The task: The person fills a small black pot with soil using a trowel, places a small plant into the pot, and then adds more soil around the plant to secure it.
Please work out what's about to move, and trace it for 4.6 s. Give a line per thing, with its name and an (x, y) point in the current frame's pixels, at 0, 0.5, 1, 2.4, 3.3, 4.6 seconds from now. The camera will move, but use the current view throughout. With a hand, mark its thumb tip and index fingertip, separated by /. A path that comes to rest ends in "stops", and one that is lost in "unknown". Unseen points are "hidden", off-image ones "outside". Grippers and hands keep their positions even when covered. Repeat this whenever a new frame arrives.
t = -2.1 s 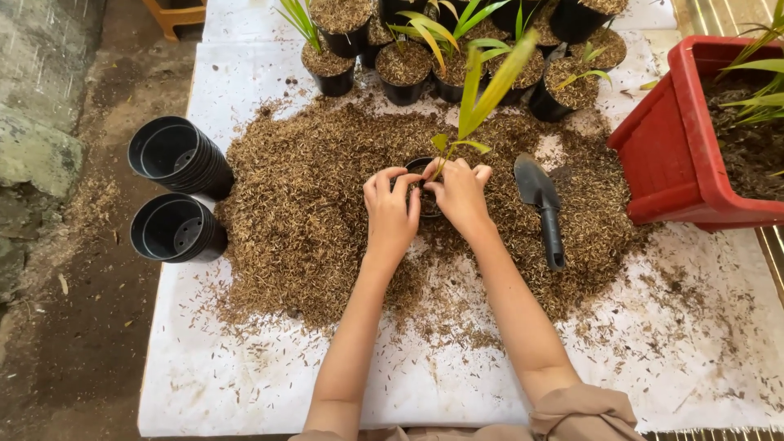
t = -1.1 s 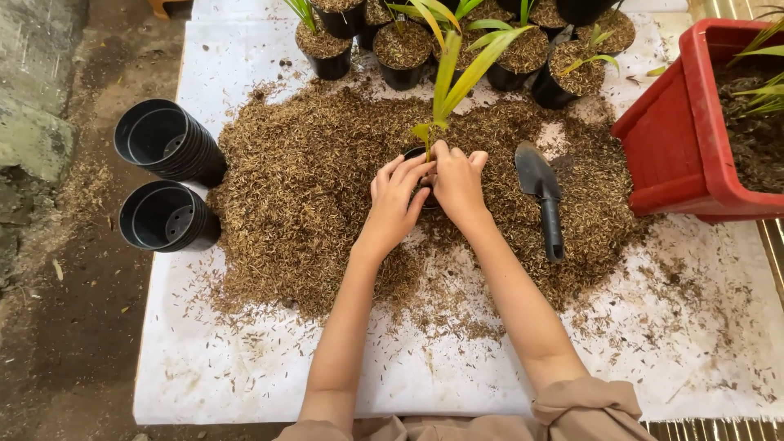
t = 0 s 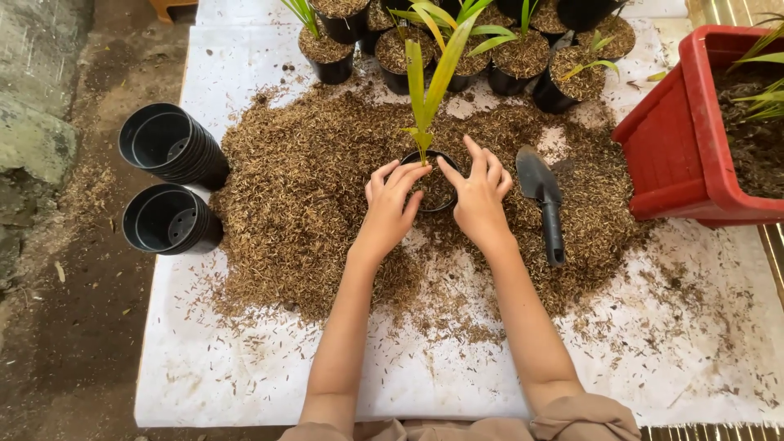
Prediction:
black hand trowel: (545, 197) (538, 183) (562, 179) (536, 182) (597, 183) (504, 178)
left hand: (419, 193)/(430, 169) (445, 204)/(431, 168) (443, 209)/(434, 170) (440, 217)/(427, 166) (435, 221)/(435, 172) (441, 216)/(430, 180)
right hand: (477, 196)/(440, 165) (528, 200)/(535, 179) (571, 206)/(569, 193) (583, 185)/(566, 192) (638, 187)/(620, 185) (552, 185)/(532, 193)

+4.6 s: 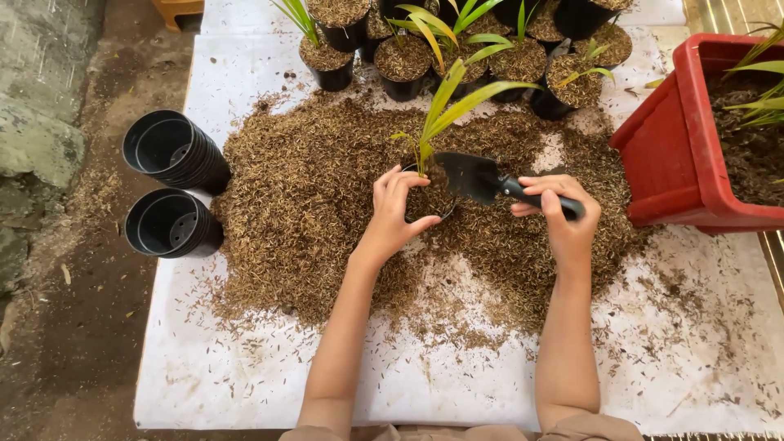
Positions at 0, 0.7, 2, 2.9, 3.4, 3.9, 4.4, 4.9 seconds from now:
black hand trowel: (500, 183) (523, 177) (575, 191) (506, 174) (499, 178) (514, 178) (505, 190) (509, 188)
small plant with long green leaves: (429, 132) (442, 132) (431, 130) (417, 140) (402, 150) (399, 139) (397, 142) (407, 128)
left hand: (439, 221)/(428, 185) (448, 220)/(438, 182) (443, 215)/(427, 176) (430, 217)/(425, 176) (447, 215)/(408, 177) (423, 219)/(398, 165) (440, 211)/(399, 172) (434, 214)/(400, 163)
right hand: (547, 190)/(528, 198) (576, 181)/(555, 188) (618, 193)/(601, 192) (552, 180)/(532, 186) (551, 185)/(530, 193) (575, 183)/(552, 190) (559, 180)/(540, 195) (568, 180)/(548, 193)

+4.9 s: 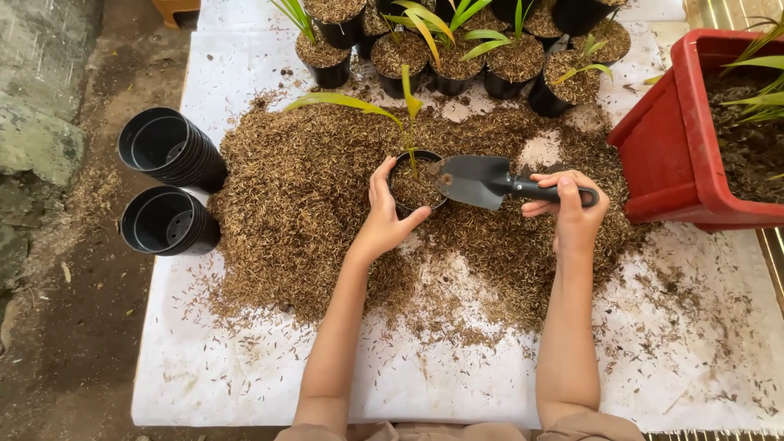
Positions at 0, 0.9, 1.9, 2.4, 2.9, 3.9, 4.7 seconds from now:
black hand trowel: (505, 185) (591, 167) (568, 188) (513, 171) (497, 171) (528, 193) (607, 180)
small plant with long green leaves: (402, 125) (414, 109) (423, 108) (437, 112) (446, 116) (465, 126) (475, 127)
right hand: (563, 177)/(543, 190) (636, 179)/(619, 181) (616, 190)/(603, 189) (573, 174)/(555, 180) (542, 183)/(525, 192) (587, 182)/(568, 197) (645, 186)/(626, 189)

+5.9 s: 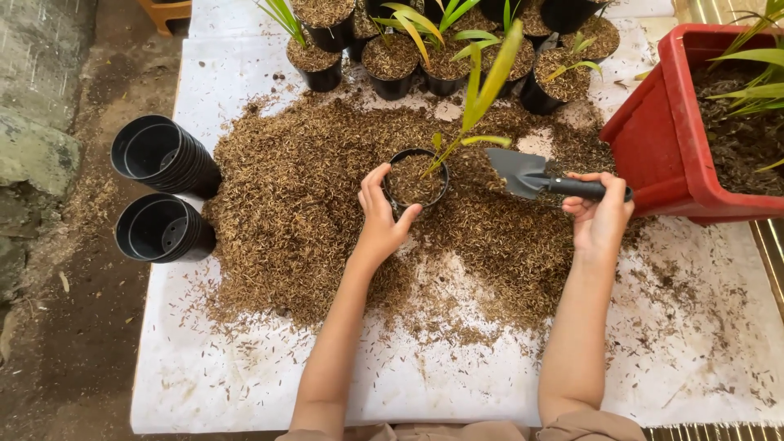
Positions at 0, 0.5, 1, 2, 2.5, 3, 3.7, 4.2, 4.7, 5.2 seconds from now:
black hand trowel: (544, 181) (521, 175) (505, 173) (487, 174) (521, 160) (493, 177) (524, 129) (481, 145) (479, 132) (481, 122)
small plant with long green leaves: (464, 130) (467, 141) (418, 119) (414, 123) (413, 121) (414, 120) (416, 121) (424, 123) (424, 131) (427, 131)
left hand: (420, 207)/(390, 167) (432, 180)/(413, 155) (412, 166)/(408, 165) (412, 169)/(408, 169) (414, 168)/(410, 169) (413, 167)/(408, 168) (415, 168)/(409, 170) (416, 169)/(412, 171) (415, 170)/(412, 172) (420, 183)/(406, 168)
right hand: (604, 176)/(584, 180) (576, 173)/(556, 177) (560, 173)/(541, 175) (541, 175)/(521, 186) (559, 175)/(542, 175) (506, 205)/(523, 178) (472, 164)/(487, 142) (442, 172)/(449, 154) (444, 157)/(451, 141) (435, 150)/(441, 138)

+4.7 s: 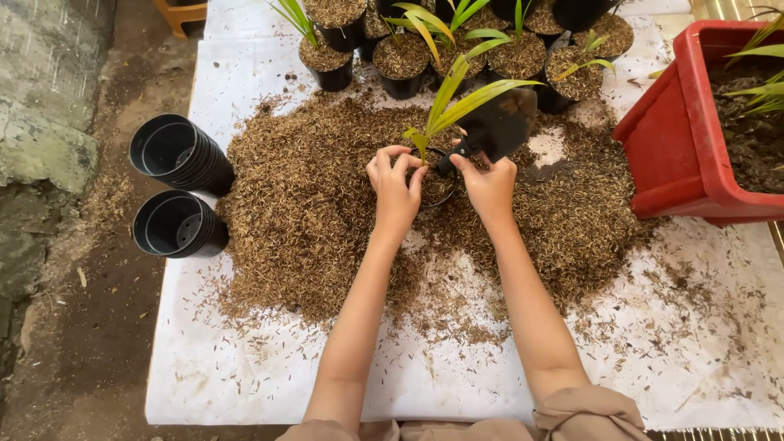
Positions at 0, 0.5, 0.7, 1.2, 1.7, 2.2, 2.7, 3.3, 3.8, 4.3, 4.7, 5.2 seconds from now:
black hand trowel: (488, 130) (490, 120) (481, 127) (474, 108) (494, 124) (483, 152) (487, 157) (469, 153) (491, 149) (502, 135) (545, 143) (548, 169)
small plant with long green leaves: (432, 129) (435, 128) (428, 135) (428, 126) (420, 122) (419, 119) (419, 118) (414, 110) (412, 111) (421, 125) (441, 132) (425, 131)
right hand: (452, 154)/(460, 139) (443, 148)/(449, 136) (441, 154)/(446, 141) (436, 139)/(443, 128) (452, 150)/(460, 137) (440, 173)/(449, 154) (441, 175)/(450, 158) (424, 172)/(432, 156) (442, 167)/(455, 143) (453, 159)/(466, 136) (548, 179)/(566, 164) (557, 196)/(564, 184)

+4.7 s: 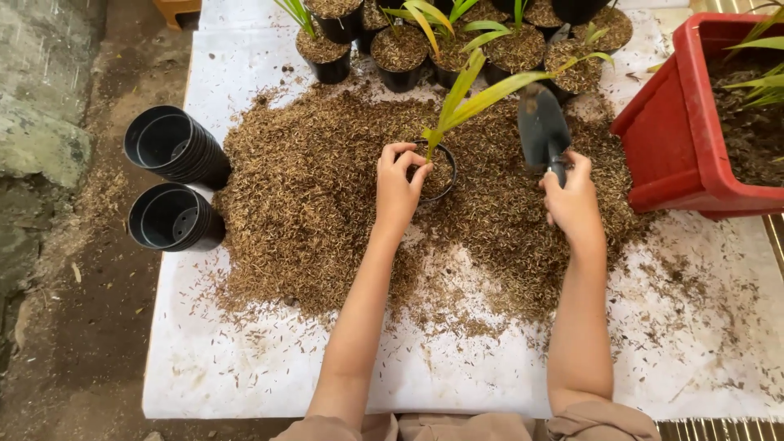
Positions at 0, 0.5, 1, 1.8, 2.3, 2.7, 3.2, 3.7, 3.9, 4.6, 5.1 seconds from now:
black hand trowel: (546, 137) (549, 163) (561, 169) (564, 171) (524, 163) (496, 164) (500, 168) (546, 164) (534, 183) (596, 164) (562, 183)
small plant with long green leaves: (442, 125) (426, 125) (422, 124) (430, 123) (434, 125) (434, 125) (433, 127) (438, 127) (445, 136) (442, 133) (442, 143)
left hand: (430, 164)/(425, 166) (424, 162)/(418, 168) (423, 164)/(417, 168) (428, 164)/(423, 167) (424, 168)/(414, 153) (421, 171)/(414, 164) (438, 191)/(402, 158) (437, 196)/(398, 159) (425, 196)/(406, 152) (440, 195)/(395, 162) (421, 197)/(398, 149)
right hand: (549, 173)/(567, 158) (557, 190)/(564, 179) (590, 181)/(591, 164) (602, 170)/(595, 171) (562, 164)/(550, 163) (517, 182)/(511, 172) (543, 171)/(528, 170) (584, 170)/(576, 165) (574, 183)/(563, 180) (614, 181)/(609, 174) (600, 180)/(586, 182)

